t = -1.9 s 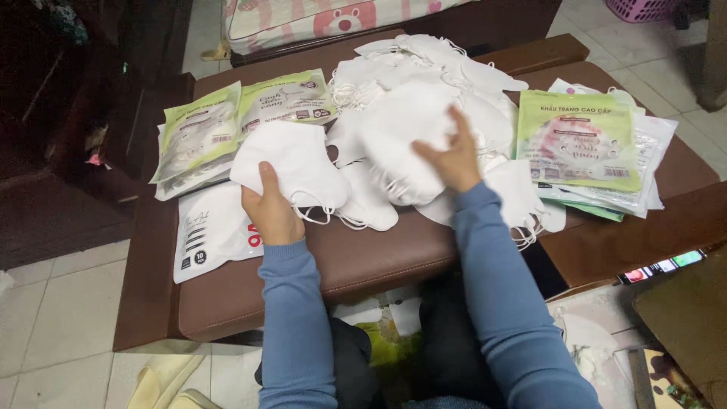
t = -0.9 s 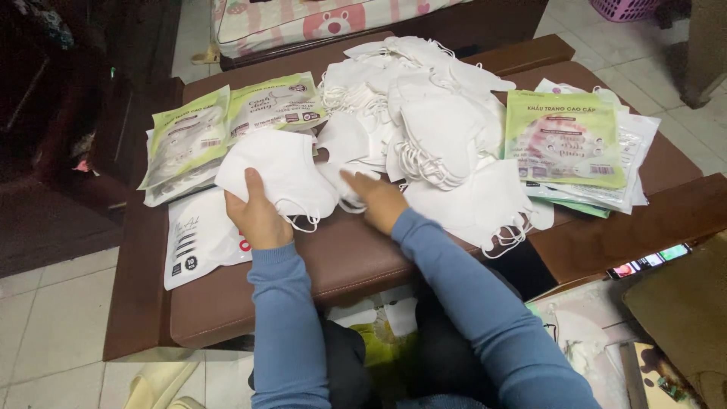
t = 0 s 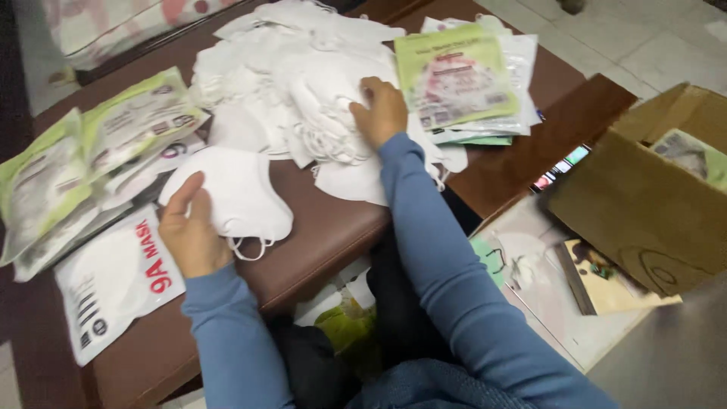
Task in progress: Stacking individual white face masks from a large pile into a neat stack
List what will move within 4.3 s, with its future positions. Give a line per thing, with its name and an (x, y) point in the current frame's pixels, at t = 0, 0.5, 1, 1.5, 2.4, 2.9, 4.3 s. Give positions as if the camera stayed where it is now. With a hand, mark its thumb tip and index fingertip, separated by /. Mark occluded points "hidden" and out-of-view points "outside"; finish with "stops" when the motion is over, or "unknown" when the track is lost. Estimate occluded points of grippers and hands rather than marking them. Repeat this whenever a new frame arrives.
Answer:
neat stack of white masks: (229, 195) (233, 199) (240, 204) (253, 202) stops
white face mask: (335, 89) (289, 93) (241, 193) (251, 191) (253, 189) hidden hidden
white face mask: hidden hidden hidden hidden (341, 76) (249, 183) hidden
left hand: (204, 194)/(195, 178) (188, 184)/(204, 179) (211, 188)/(203, 178) (243, 192)/(230, 175) (239, 194)/(233, 177) (227, 184)/(220, 181) (227, 185)/(226, 184)
right hand: (353, 107)/(361, 84) (315, 112)/(311, 98) (246, 189)/(246, 165) (264, 163)/(260, 142) (358, 99)/(363, 79) (269, 162)/(277, 136) (322, 107)/(327, 94)

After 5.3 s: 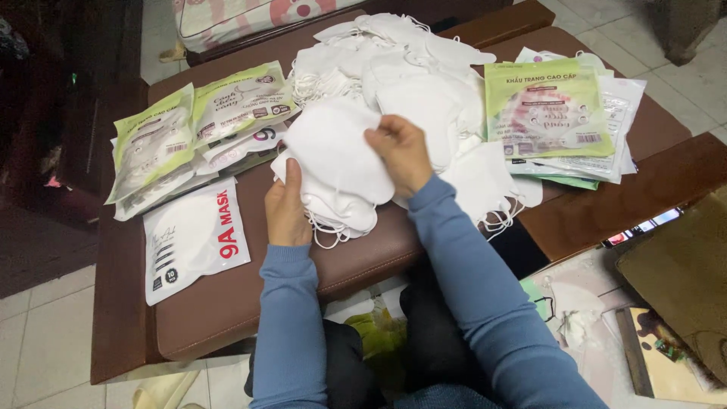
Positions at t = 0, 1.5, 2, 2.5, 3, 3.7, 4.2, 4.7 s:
white face mask: (338, 148) (329, 173) (330, 175) (337, 175) hidden hidden hidden hidden
white face mask: hidden (394, 117) (420, 115) (414, 115) (375, 133) (330, 175) (335, 178) hidden
white face mask: hidden hidden hidden hidden hidden hidden (412, 120) (328, 154)
left hand: (294, 155)/(308, 160) (311, 161)/(312, 165) (313, 162)/(314, 165) (322, 164)/(320, 166) (323, 167)/(304, 162) (320, 169)/(264, 149) (320, 175)/(320, 160) (300, 151)/(316, 150)
right hand: (368, 132)/(371, 124) (436, 89)/(437, 81) (365, 124)/(367, 117) (427, 115)/(449, 97) (410, 108)/(415, 100) (391, 111)/(396, 101) (429, 117)/(444, 103) (351, 148)/(366, 106)

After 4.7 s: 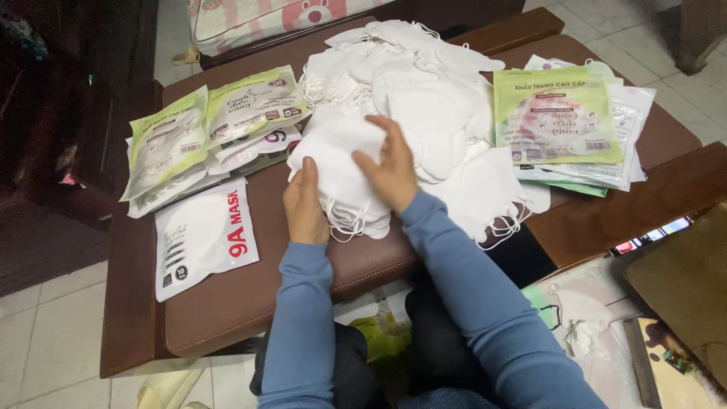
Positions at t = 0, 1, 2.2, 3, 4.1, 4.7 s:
white face mask: (340, 157) (344, 179) hidden hidden hidden hidden
white face mask: hidden (422, 124) (348, 181) hidden hidden hidden
white face mask: hidden hidden (425, 122) (339, 177) (339, 173) hidden
white face mask: hidden hidden hidden hidden (419, 125) (340, 175)
left hand: (312, 153)/(327, 152) (327, 177)/(328, 164) (326, 166)/(328, 167) (282, 155)/(311, 153) (311, 161)/(314, 162) (299, 162)/(315, 159)
right hand: (362, 151)/(378, 110) (449, 115)/(454, 106) (437, 120)/(461, 100) (361, 148)/(362, 141) (448, 103)/(446, 91) (363, 142)/(362, 129)

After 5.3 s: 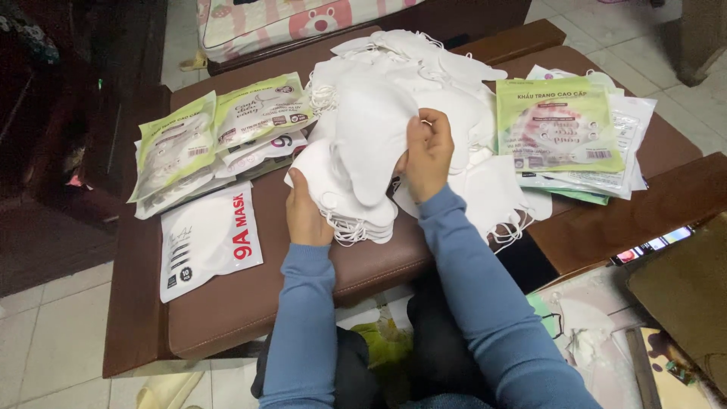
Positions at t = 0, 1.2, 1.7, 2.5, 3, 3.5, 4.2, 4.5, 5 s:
white face mask: (373, 136) (349, 188) hidden hidden hidden hidden hidden hidden hidden
white face mask: hidden (424, 112) (339, 181) (349, 187) (350, 188) hidden hidden hidden hidden
white face mask: hidden hidden hidden (441, 117) (438, 116) (372, 153) (347, 185) stops
left hand: (294, 166)/(313, 163) (332, 180)/(330, 166) (319, 162)/(314, 164) (327, 186)/(336, 175) (327, 184)/(336, 174) (320, 174)/(324, 166) (325, 178)/(317, 159) (325, 181)/(326, 169) (325, 181)/(326, 167)
right hand: (419, 121)/(415, 115) (444, 123)/(452, 105) (351, 181)/(351, 165) (454, 122)/(488, 91) (448, 126)/(492, 95) (412, 124)/(416, 118) (442, 121)/(473, 99) (456, 114)/(457, 110) (452, 124)/(461, 113)

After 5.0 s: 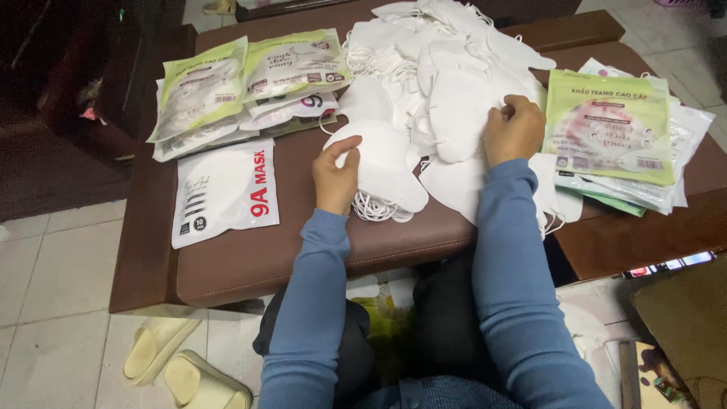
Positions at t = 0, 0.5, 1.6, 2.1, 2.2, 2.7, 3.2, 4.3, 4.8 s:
neat stack of white masks: (377, 170) (378, 168) (377, 167) (379, 165) (376, 168) (363, 160) (343, 156) (337, 159) (338, 163)
white face mask: (463, 111) (467, 102) (472, 99) (381, 150) (374, 155) (357, 150) (336, 147) (333, 151) (333, 155)
left hand: (356, 152)/(358, 138) (355, 150)/(361, 140) (356, 147)/(362, 133) (351, 124)/(361, 129) (360, 134)/(355, 134) (335, 138)/(302, 104) (313, 139)/(259, 117) (306, 141)/(296, 120) (309, 148)/(311, 136)
right hand: (495, 111)/(507, 101) (513, 96)/(510, 96) (497, 91)/(500, 95) (403, 126)/(407, 118) (389, 134)/(394, 129) (425, 124)/(433, 120) (378, 170)/(396, 122) (390, 149)/(395, 131) (388, 165)/(393, 153)

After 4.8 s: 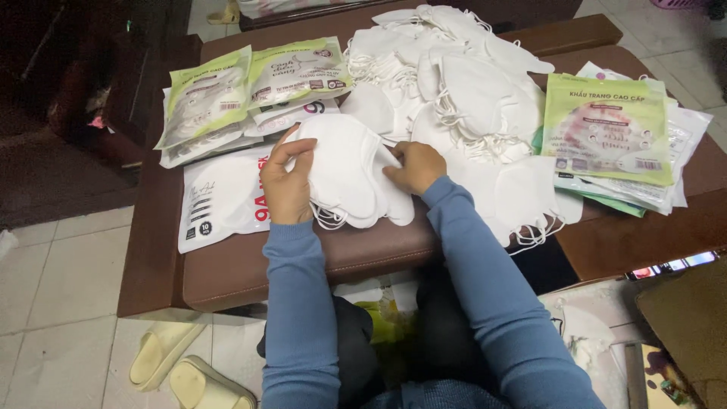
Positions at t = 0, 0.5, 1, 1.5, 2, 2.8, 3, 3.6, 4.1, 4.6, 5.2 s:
neat stack of white masks: (338, 168) (360, 175) (375, 175) (366, 167) (374, 172) (382, 165) (375, 173) (378, 169) (380, 172) stops
white face mask: (393, 187) (400, 141) (378, 157) (439, 113) (373, 159) (380, 160) hidden hidden hidden hidden hidden
white face mask: hidden hidden hidden hidden hidden (420, 96) (374, 135) (376, 162) (381, 166) hidden hidden
white face mask: hidden hidden hidden hidden hidden hidden hidden hidden (480, 89) (378, 167) (381, 171)
left hand: (311, 153)/(313, 142) (328, 146)/(327, 134) (341, 142)/(342, 140) (330, 143)/(334, 142) (353, 142)/(352, 145) (359, 144)/(353, 139) (340, 142)/(347, 140) (347, 148)/(301, 115) (356, 152)/(358, 139) (357, 149)/(330, 134) (360, 157)/(358, 140)
right hand: (388, 170)/(393, 158) (408, 132)/(418, 114) (395, 148)/(402, 116) (468, 99)/(474, 78) (401, 133)/(408, 104) (432, 118)/(429, 111) (383, 160)/(377, 154) (445, 123)/(451, 107) (465, 109)/(466, 104) (395, 174)/(391, 167) (464, 126)/(468, 120)

